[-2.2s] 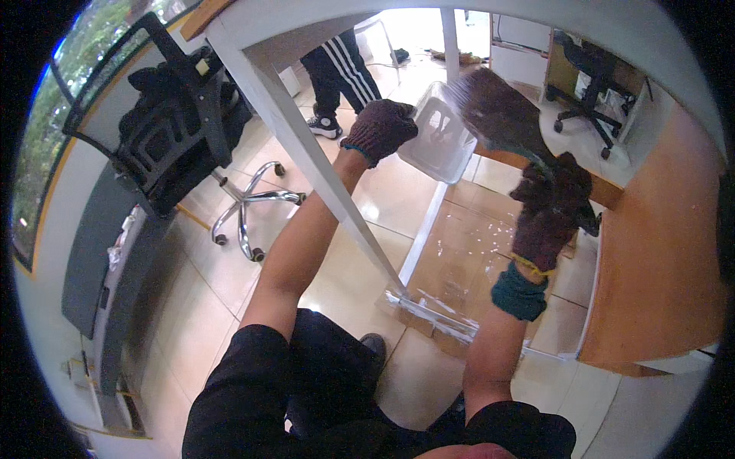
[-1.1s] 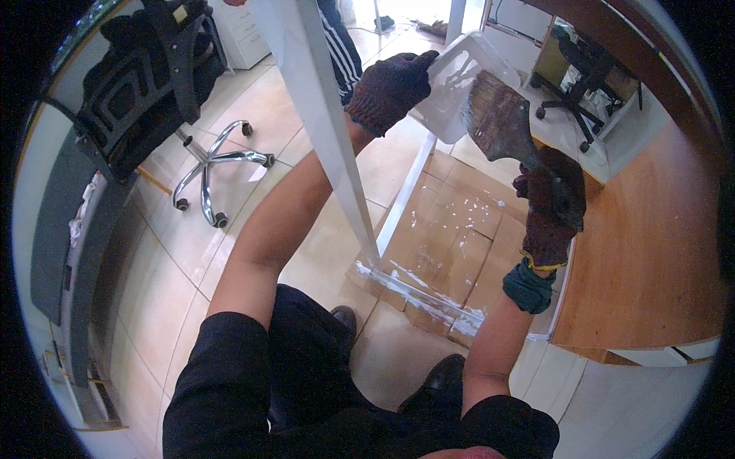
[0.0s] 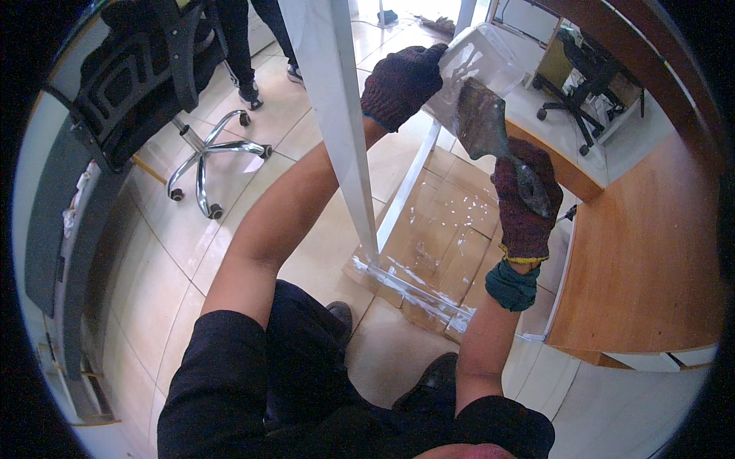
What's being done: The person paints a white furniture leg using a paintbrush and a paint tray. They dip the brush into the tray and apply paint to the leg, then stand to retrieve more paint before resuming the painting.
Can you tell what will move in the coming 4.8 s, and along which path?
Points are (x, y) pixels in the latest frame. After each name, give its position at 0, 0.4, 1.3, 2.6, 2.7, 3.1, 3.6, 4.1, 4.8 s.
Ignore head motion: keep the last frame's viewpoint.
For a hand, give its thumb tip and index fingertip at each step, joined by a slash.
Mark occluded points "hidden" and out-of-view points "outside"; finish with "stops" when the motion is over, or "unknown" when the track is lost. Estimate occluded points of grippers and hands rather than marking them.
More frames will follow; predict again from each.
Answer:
wide paintbrush with green handle: (494, 140) (492, 136) (528, 148) (537, 155) (542, 158) (538, 36) (519, 21) stops
clear plastic paint tray: (473, 73) (474, 75) (466, 83) (456, 96) (453, 94) (431, 57) (414, 64) (415, 71) (420, 76)
left hand: (436, 77)/(444, 48) (437, 79)/(446, 53) (432, 77)/(436, 58) (424, 89)/(426, 73) (421, 86)/(422, 70) (397, 55)/(394, 43) (385, 61)/(383, 53) (389, 66)/(383, 64) (399, 73)/(393, 72)
right hand: (499, 163)/(510, 147) (496, 153)/(509, 139) (548, 177)/(559, 165) (554, 180)/(558, 173) (561, 184)/(561, 177) (523, 56)/(533, 56) (517, 12)/(510, 11) (523, 16)/(514, 18) (527, 31)/(524, 30)

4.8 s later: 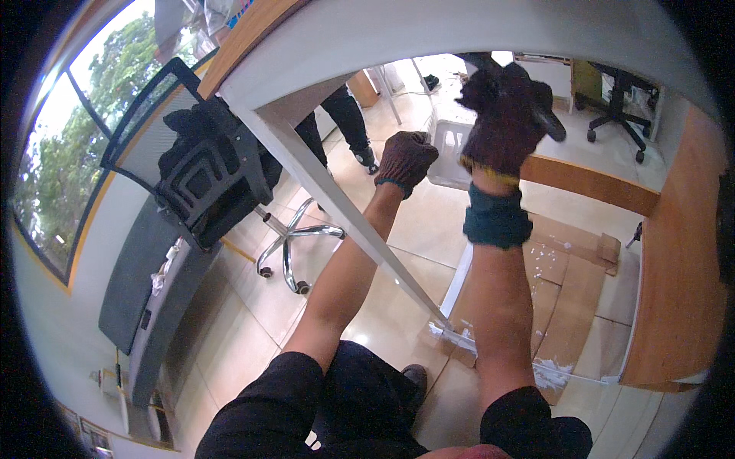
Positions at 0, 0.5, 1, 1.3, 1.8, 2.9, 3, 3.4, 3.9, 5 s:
wide paintbrush with green handle: (485, 67) (467, 80) (452, 91) (437, 109) (426, 107) hidden hidden (513, 80) (514, 76) (493, 58)
clear plastic paint tray: (450, 147) (441, 155) hidden hidden hidden (451, 169) (453, 169) (447, 173) stops
left hand: (431, 150)/(426, 149) (441, 149)/(431, 150) (441, 153)/(433, 155) (441, 149)/(433, 146) (446, 153)/(443, 149) (435, 169)/(428, 166) (437, 169)/(430, 167) (431, 172)/(425, 170) stops
right hand: (495, 79)/(496, 78) (487, 116)/(496, 108) (467, 132)/(495, 108) (462, 169)/(485, 150) (457, 162)/(472, 142) (477, 46)/(480, 39) (468, 42)/(474, 32) (480, 53)/(483, 52) (491, 46)/(493, 45) (456, 41)/(476, 35)

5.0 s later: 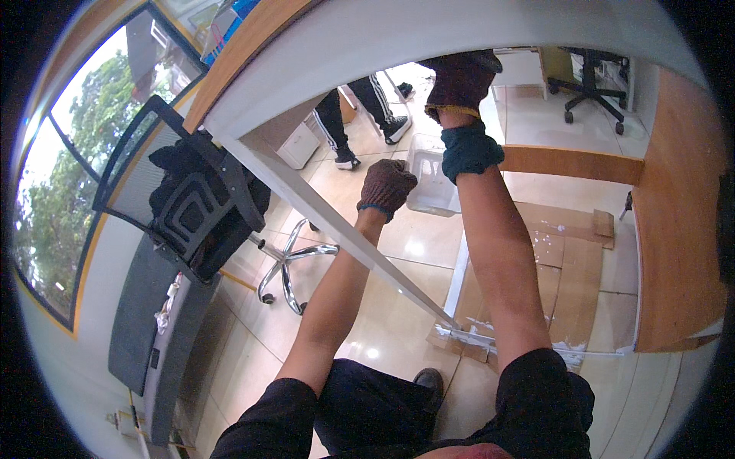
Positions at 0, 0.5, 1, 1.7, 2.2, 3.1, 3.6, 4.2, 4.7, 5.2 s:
wide paintbrush with green handle: (459, 57) (472, 61) (489, 75) (474, 62) hidden hidden (483, 62) (475, 53) (457, 67) (460, 61)
clear plastic paint tray: (432, 176) (439, 175) (443, 178) (449, 178) (451, 175) (446, 182) (439, 187) (440, 186) (437, 183) (438, 178)
left hand: (413, 179)/(406, 178) (416, 179)/(411, 177) (424, 179)/(419, 178) (432, 176)/(424, 178) (431, 176)/(422, 178) (430, 182)/(422, 183) (425, 188)/(418, 186) (424, 187)/(418, 185) (426, 184)/(417, 183) (428, 180)/(418, 179)
right hand: (422, 47)/(440, 37) (424, 56)/(440, 46) (451, 57)/(453, 58) (446, 53)/(448, 51) (434, 36)/(449, 30) (419, 22)/(439, 21) (422, 42)/(442, 38) (424, 47)/(448, 37) (451, 61)/(447, 62) (456, 60)/(451, 57)

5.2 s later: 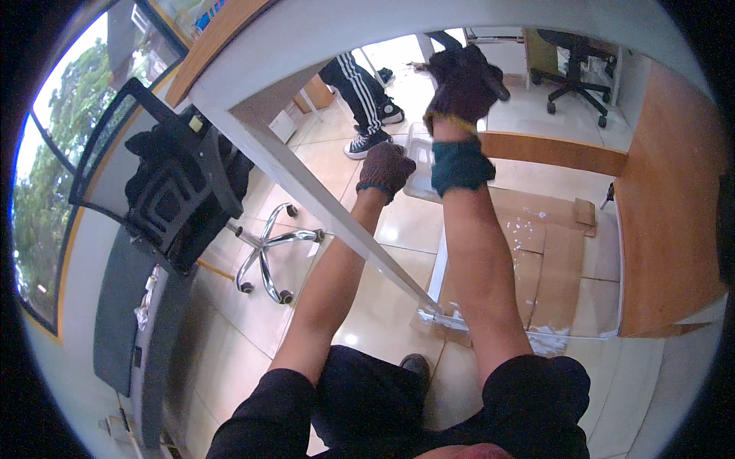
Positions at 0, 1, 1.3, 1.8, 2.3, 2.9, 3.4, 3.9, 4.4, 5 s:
wide paintbrush with green handle: (452, 46) (448, 53) (408, 109) (407, 113) (405, 98) (386, 138) (564, 160) (578, 206) (590, 230) (615, 258)
clear plastic paint tray: (420, 163) (415, 161) hidden hidden hidden hidden (382, 166) (382, 172) (354, 176) (345, 271)
left hand: (410, 165)/(400, 164) (404, 166)/(393, 164) (400, 150)/(397, 140) (401, 159)/(384, 161) (398, 152)/(388, 151) (366, 161)/(366, 161) (357, 174)/(353, 169) (346, 182)/(345, 173) (330, 184)/(331, 174) (324, 282)/(326, 274)
right hand: (449, 45)/(443, 42) (440, 53)/(437, 53) (429, 136)/(438, 132) (420, 157)/(436, 133) (412, 146)/(423, 121) (423, 163)/(435, 145) (590, 187)/(581, 179) (599, 220)/(585, 217) (622, 268)/(609, 253) (665, 277)/(646, 266)

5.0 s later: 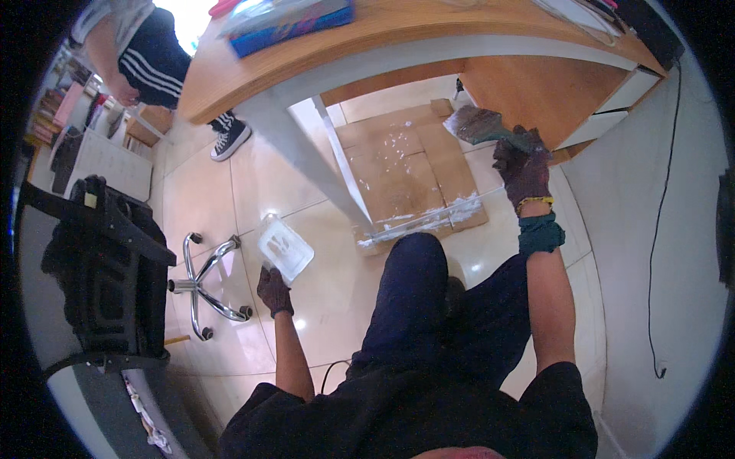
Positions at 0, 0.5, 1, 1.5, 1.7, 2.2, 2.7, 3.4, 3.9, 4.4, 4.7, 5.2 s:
wide paintbrush with green handle: (491, 131) (458, 174) (498, 254) (299, 289) (189, 165) (173, 15) outside outside outside outside outside (147, 29)
clear plastic paint tray: (285, 248) (231, 268) (172, 265) (183, 220) (182, 183) (187, 64) outside outside outside outside outside (141, 67)
left hand: (276, 268)/(271, 262) (228, 289)/(222, 281) (167, 300)/(165, 292) (161, 240)/(165, 234) (157, 207)/(162, 201) (169, 76)/(174, 84) outside outside outside outside outside/(222, 0) (128, 80)/(133, 87)
right hand: (532, 130)/(515, 128) (477, 182)/(472, 184) (522, 267)/(515, 275) (340, 318)/(335, 314) (203, 183)/(218, 180) (182, 6)/(193, 14) outside outside outside outside outside outside/(166, 10)

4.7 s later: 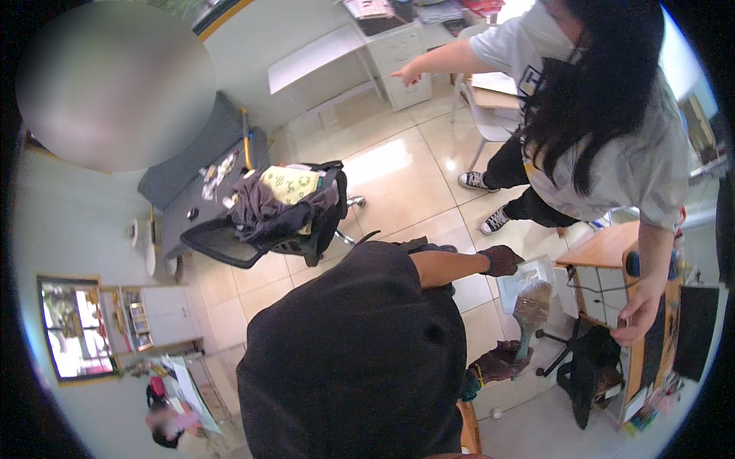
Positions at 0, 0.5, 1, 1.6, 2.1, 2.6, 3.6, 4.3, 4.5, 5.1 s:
wide paintbrush with green handle: (529, 319) (456, 227) (386, 141) (336, 89) (337, 96) (344, 103) (349, 103) (359, 100) stops
clear plastic paint tray: (525, 285) (433, 209) (359, 150) (320, 110) (326, 105) (335, 116) (334, 119) (341, 118) (341, 120) (333, 121)
left hand: (513, 270)/(522, 262) (414, 206)/(420, 196) (342, 163)/(339, 157) (314, 123)/(305, 118) (323, 118)/(316, 115) (332, 126)/(328, 125) (326, 125)/(324, 125) (332, 123)/(329, 123) (332, 125)/(330, 126) (325, 128)/(324, 129)
right hand: (525, 352)/(527, 341) (480, 255)/(478, 245) (402, 152)/(409, 146) (349, 84)/(349, 84) (346, 93)/(344, 91) (350, 97)/(351, 97) (358, 97)/(358, 97) (368, 93)/(369, 92) stops

